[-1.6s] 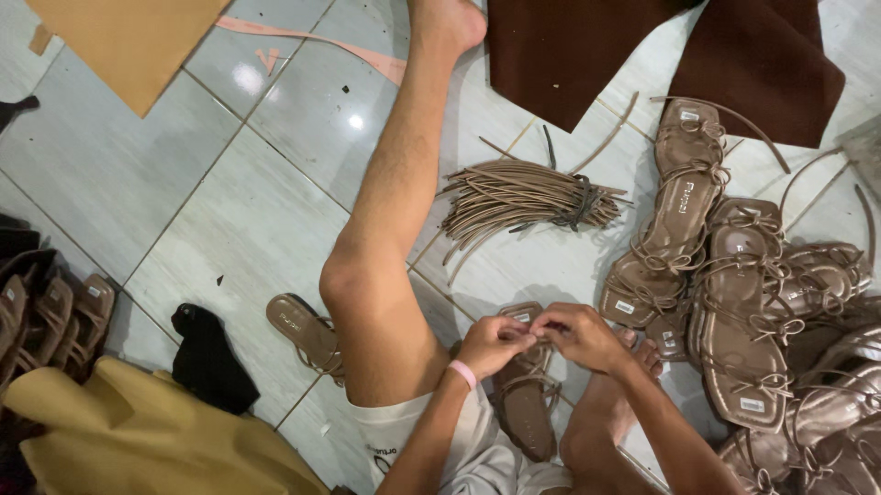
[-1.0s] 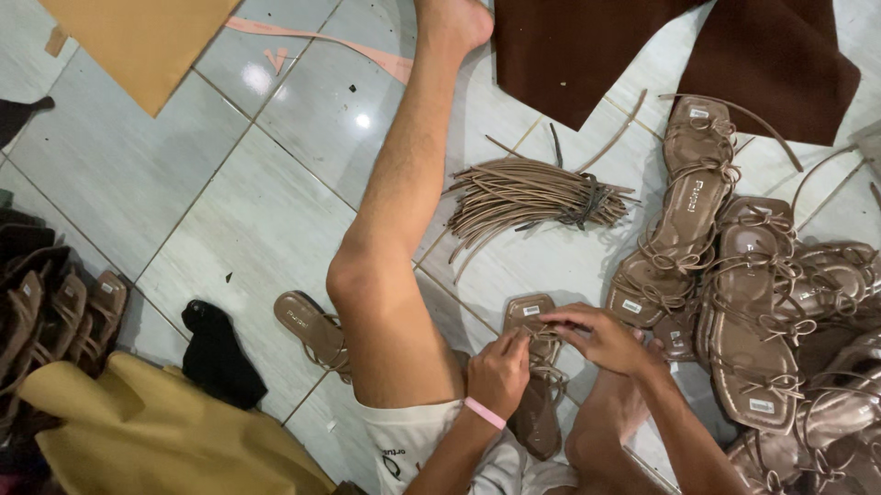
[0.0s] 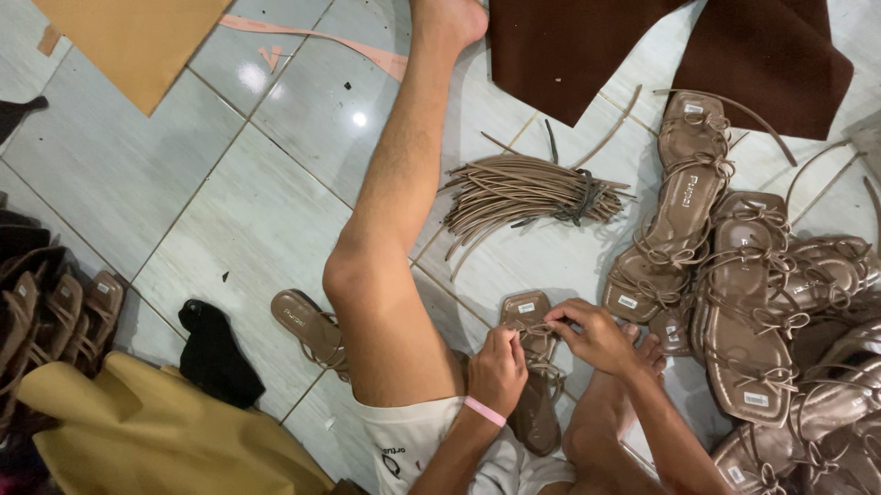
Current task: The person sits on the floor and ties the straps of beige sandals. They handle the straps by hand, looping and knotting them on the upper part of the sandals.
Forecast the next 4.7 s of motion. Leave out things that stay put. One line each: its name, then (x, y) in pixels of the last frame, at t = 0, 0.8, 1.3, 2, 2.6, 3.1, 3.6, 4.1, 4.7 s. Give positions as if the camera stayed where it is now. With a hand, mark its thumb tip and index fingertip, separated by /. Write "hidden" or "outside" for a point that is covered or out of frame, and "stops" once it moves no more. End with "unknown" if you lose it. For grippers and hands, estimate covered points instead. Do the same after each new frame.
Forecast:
left hand: (517, 337)/(512, 334) (528, 344)/(530, 336) (536, 348)/(537, 334) (541, 350)/(537, 336) (534, 345)/(533, 328) (536, 346)/(535, 331) (521, 352)/(516, 307) (517, 355)/(519, 317) (498, 271)/(481, 206)
right hand: (552, 325)/(548, 316) (543, 331)/(537, 323) (546, 339)/(535, 327) (549, 331)/(540, 324) (555, 341)/(552, 329) (558, 340)/(548, 331) (560, 343)/(559, 320) (557, 333)/(559, 322) (570, 329)/(567, 314)

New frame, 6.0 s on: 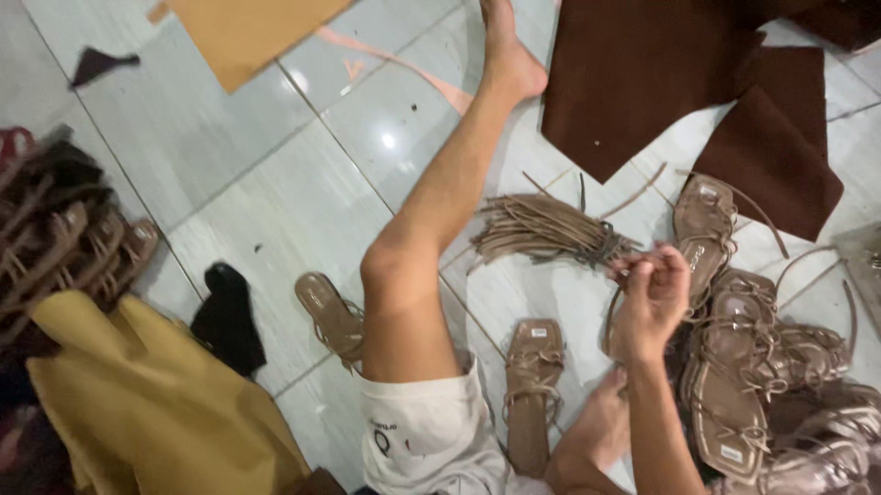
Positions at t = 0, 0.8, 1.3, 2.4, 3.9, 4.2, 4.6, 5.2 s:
beige strappy sandal: (531, 397) (544, 396) (566, 336) (588, 335) (613, 345) stops
thin beige cord strap: (639, 267) (680, 366) (706, 434) (633, 301) (626, 325) (626, 333) (633, 344) (648, 359)
left hand: outside (551, 413)/(547, 405) (559, 353)/(565, 351) (569, 338)/(591, 310) (619, 353)/(622, 345) stops
right hand: (643, 267)/(655, 252) (686, 358)/(683, 349) (724, 406)/(702, 378) (638, 299)/(640, 282) (631, 320)/(622, 310) (626, 326)/(621, 315) (629, 331)/(626, 320) (683, 384)/(658, 369)

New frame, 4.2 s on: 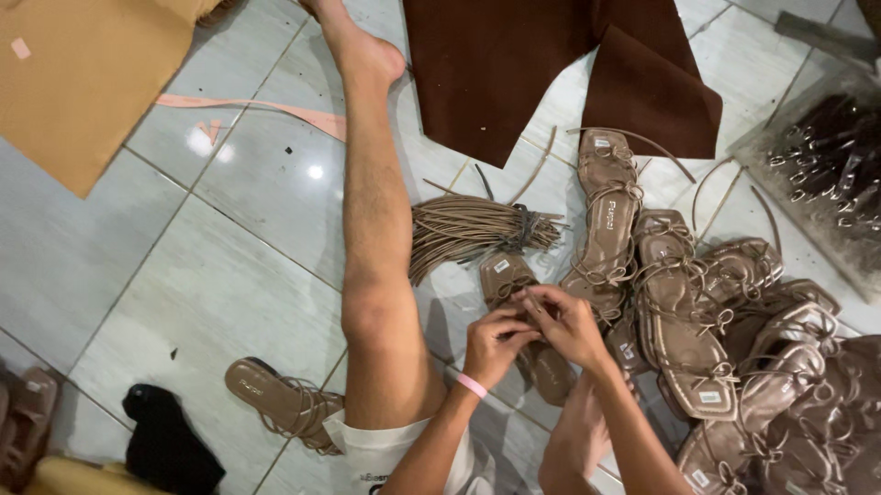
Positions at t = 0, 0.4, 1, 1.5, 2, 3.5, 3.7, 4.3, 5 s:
thin beige cord strap: (531, 311) (538, 321) (555, 330) (564, 337) (558, 338) (558, 334) (547, 341) (545, 335) (566, 338)
right hand: (529, 305)/(523, 296) (533, 309)/(527, 299) (587, 344)/(567, 336) (592, 351)/(572, 350) (585, 370)/(568, 365) (585, 393)/(584, 375) (548, 378)/(545, 370) (539, 360)/(544, 347) (595, 336)/(594, 330)

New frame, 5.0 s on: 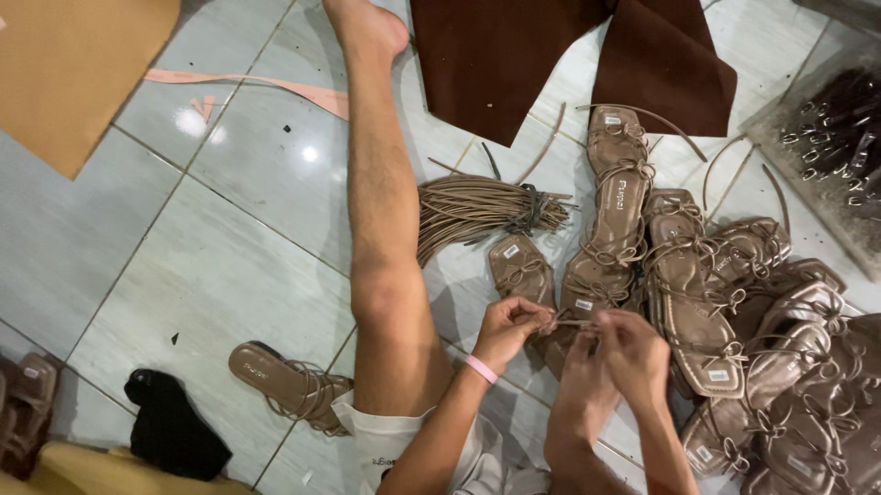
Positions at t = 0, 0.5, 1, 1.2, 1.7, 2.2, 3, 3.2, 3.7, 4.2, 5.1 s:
thin beige cord strap: (573, 323) (601, 352) (561, 328) (564, 336) stops
left hand: (548, 316)/(549, 314) (548, 320)/(552, 318) (546, 317)/(549, 318) (550, 323)/(553, 323) (546, 320)/(549, 321) (559, 339)/(560, 318) (536, 328)/(542, 319) (537, 329)/(537, 325) (526, 324)/(527, 327) (524, 318)/(524, 318) (555, 340)/(553, 320)
right hand: (602, 321)/(601, 315) (666, 389)/(658, 388) (584, 334)/(573, 329) (588, 351)/(574, 350) (590, 361)/(577, 360) (587, 350)/(575, 350) (575, 364)/(576, 339) (549, 350)/(557, 318) (533, 341)/(538, 322) (536, 339)/(540, 317) (578, 346)/(576, 346)

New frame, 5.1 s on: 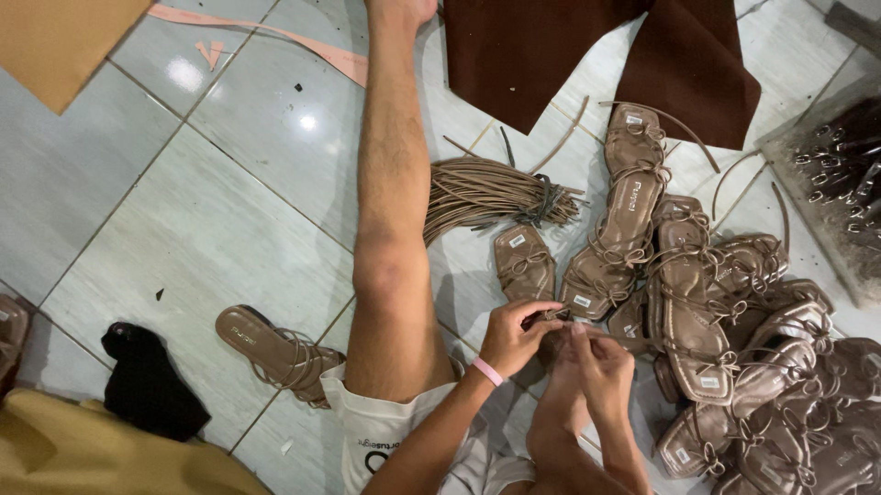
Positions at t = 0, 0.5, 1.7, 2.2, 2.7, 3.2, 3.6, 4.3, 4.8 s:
beige strappy sandal: (535, 298) (536, 299) (539, 299) (539, 301) (537, 295) (509, 318) (514, 323) (526, 328) (528, 328)
thin beige cord strap: (560, 316) (560, 319) (559, 315) (557, 312) (550, 312) (530, 320) (542, 327) stops
left hand: (560, 322)/(559, 301) (553, 326)/(549, 313) (558, 328)/(551, 310) (544, 318)/(550, 299) (534, 312)/(537, 301) (514, 329)/(523, 312) (526, 338)/(528, 315) (534, 337)/(532, 321) (534, 338)/(534, 322)
right hand: (578, 330)/(574, 330) (601, 316)/(602, 293) (585, 315)/(580, 300) (578, 326)/(572, 298) (557, 353)/(548, 340) (572, 335)/(565, 322) (580, 329)/(577, 318) (560, 356)/(564, 343) (558, 358)/(562, 343)

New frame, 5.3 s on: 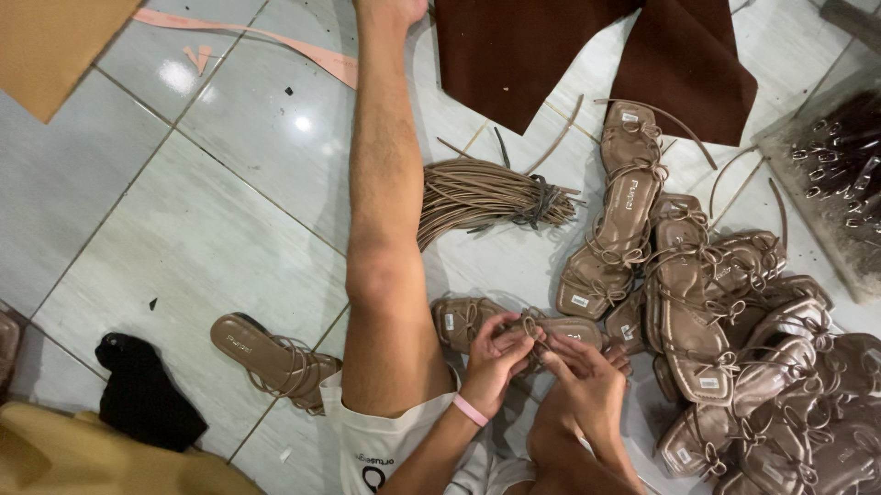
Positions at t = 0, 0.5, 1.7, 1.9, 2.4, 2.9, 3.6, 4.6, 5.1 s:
beige strappy sandal: (518, 330) (514, 328) (515, 304) (517, 305) (516, 309) (513, 310) (510, 313) (505, 314) (503, 319)
thin beige cord strap: (531, 331) (533, 332) (526, 323) (523, 324) (510, 324) (509, 321) stops
left hand: (525, 341)/(518, 321) (528, 342)/(530, 317) (518, 310)/(520, 294) (515, 318)/(513, 313) (510, 314)/(509, 313) (509, 315)/(504, 310) (503, 314)/(498, 318) (498, 311)/(496, 322) (500, 323)/(490, 300)
right hand: (550, 358)/(558, 338) (548, 350)/(547, 340) (539, 326)/(540, 320) (536, 326)/(538, 316) (521, 325)/(521, 309) (518, 325)/(516, 301) (515, 337)/(520, 322) (510, 334)/(512, 316) (533, 322)/(518, 302)

